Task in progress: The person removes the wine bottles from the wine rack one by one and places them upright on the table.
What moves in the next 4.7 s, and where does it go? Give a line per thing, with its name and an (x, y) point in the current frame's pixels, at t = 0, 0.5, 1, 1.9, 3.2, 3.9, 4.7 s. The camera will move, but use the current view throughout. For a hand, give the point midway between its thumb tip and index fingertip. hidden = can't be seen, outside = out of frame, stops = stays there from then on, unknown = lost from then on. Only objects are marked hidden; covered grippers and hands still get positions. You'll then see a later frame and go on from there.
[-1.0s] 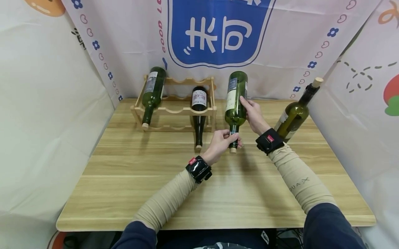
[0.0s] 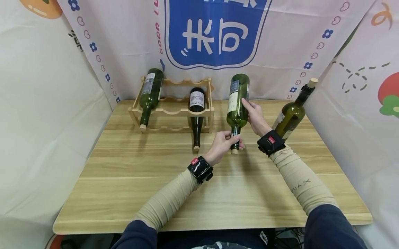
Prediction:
green wine bottle with cream label and teal neck foil: (238, 107) (241, 107) (243, 107) (245, 109) (241, 105) (240, 106) (252, 105)
left hand: (235, 137) (238, 137) (240, 137) (241, 137) (232, 116) (231, 113) (239, 119)
right hand: (237, 101) (239, 101) (241, 102) (244, 103) (230, 112) (237, 95) (252, 85)

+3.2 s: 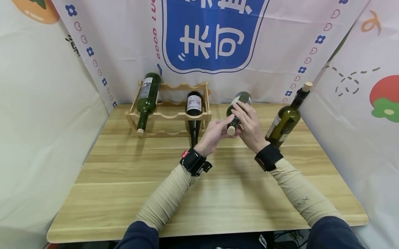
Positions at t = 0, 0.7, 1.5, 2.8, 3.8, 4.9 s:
green wine bottle with cream label and teal neck foil: (238, 108) (237, 109) (249, 109) (261, 119) (276, 125) (290, 130)
left hand: (230, 119) (229, 116) (236, 122) (247, 132) (263, 138) (275, 144)
right hand: (227, 115) (235, 98) (249, 88) (262, 99) (280, 103) (294, 107)

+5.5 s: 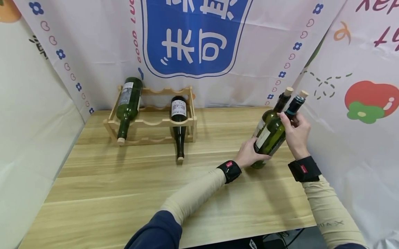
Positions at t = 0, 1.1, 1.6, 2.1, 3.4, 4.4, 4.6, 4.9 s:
green wine bottle with cream label and teal neck foil: (274, 135) (276, 135) (276, 138) (276, 141) (279, 144) stops
left hand: (261, 148) (265, 148) (265, 151) (265, 153) (266, 154) (249, 150) (238, 147) (230, 146)
right hand: (276, 112) (280, 113) (279, 116) (278, 120) (280, 124) (273, 159) (263, 163) (250, 159)

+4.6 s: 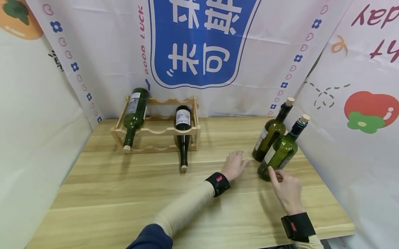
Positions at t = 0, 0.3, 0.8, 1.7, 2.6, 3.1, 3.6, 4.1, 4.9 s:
left hand: (241, 155) (232, 154) (214, 151) (195, 149) (177, 147) (165, 147) (148, 147) (134, 149) (126, 134)
right hand: (266, 171) (253, 166) (238, 157) (222, 149) (200, 139) (187, 137) (186, 139) (187, 138) (185, 132)

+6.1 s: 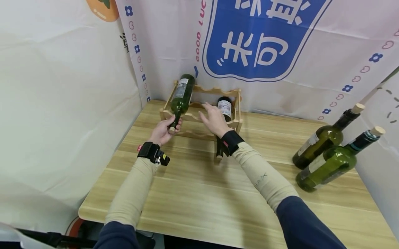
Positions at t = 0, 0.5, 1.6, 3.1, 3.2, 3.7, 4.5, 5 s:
dark green wine bottle with grey label: (181, 98) (181, 98) (186, 95) (213, 97) (214, 97) (223, 99) (239, 102) (248, 103)
left hand: (173, 116) (173, 116) (176, 116) (207, 124) (209, 124) (218, 126) (234, 130) (242, 131)
right hand: (194, 108) (187, 104) (183, 98) (209, 100) (210, 100) (219, 101) (236, 105) (244, 107)

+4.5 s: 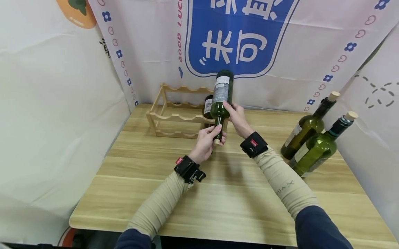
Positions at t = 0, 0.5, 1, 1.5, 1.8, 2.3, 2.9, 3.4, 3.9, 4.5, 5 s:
dark green wine bottle with grey label: (222, 99) (230, 100) (237, 102) (243, 105) (246, 106) (248, 107) (250, 107) (252, 108) (255, 109) (260, 111) (264, 112)
left hand: (217, 127) (225, 128) (232, 129) (237, 131) (240, 131) (242, 133) (244, 133) (246, 134) (250, 135) (254, 138) (257, 139)
right hand: (218, 103) (226, 103) (233, 104) (239, 106) (242, 107) (243, 108) (246, 108) (248, 109) (252, 110) (257, 112) (260, 114)

